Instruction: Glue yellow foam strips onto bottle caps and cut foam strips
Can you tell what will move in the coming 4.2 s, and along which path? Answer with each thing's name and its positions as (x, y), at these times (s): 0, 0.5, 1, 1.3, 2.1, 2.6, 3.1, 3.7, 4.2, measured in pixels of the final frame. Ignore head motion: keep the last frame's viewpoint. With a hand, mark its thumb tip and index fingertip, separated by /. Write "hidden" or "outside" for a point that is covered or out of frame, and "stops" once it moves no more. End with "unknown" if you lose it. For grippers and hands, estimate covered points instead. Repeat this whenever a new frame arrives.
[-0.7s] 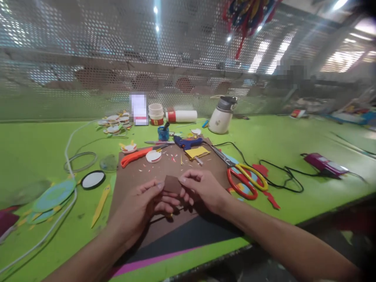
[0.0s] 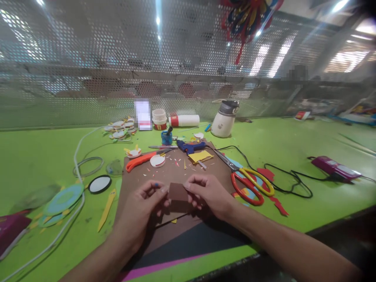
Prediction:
small brown foam piece: (178, 193) (176, 197) (175, 196) (175, 196) (176, 196) (170, 190) (41, 163) (44, 220) hidden
yellow plastic craft knife: (107, 209) (107, 209) (107, 209) (107, 209) (107, 209) (107, 209) (107, 209) (112, 204) (146, 203)
left hand: (171, 185)/(167, 193) (178, 191)/(173, 200) (176, 188)/(171, 197) (176, 189)/(173, 197) (176, 191)/(173, 198) (169, 185)/(167, 190) (46, 163)/(42, 162) (57, 215)/(58, 211) (146, 200)/(143, 204)
right hand: (181, 184)/(187, 192) (178, 188)/(185, 198) (176, 190)/(185, 198) (176, 191)/(185, 199) (177, 190)/(185, 198) (182, 181)/(186, 193) (110, 205)/(111, 197) (114, 206)/(115, 199) (149, 201)/(150, 199)

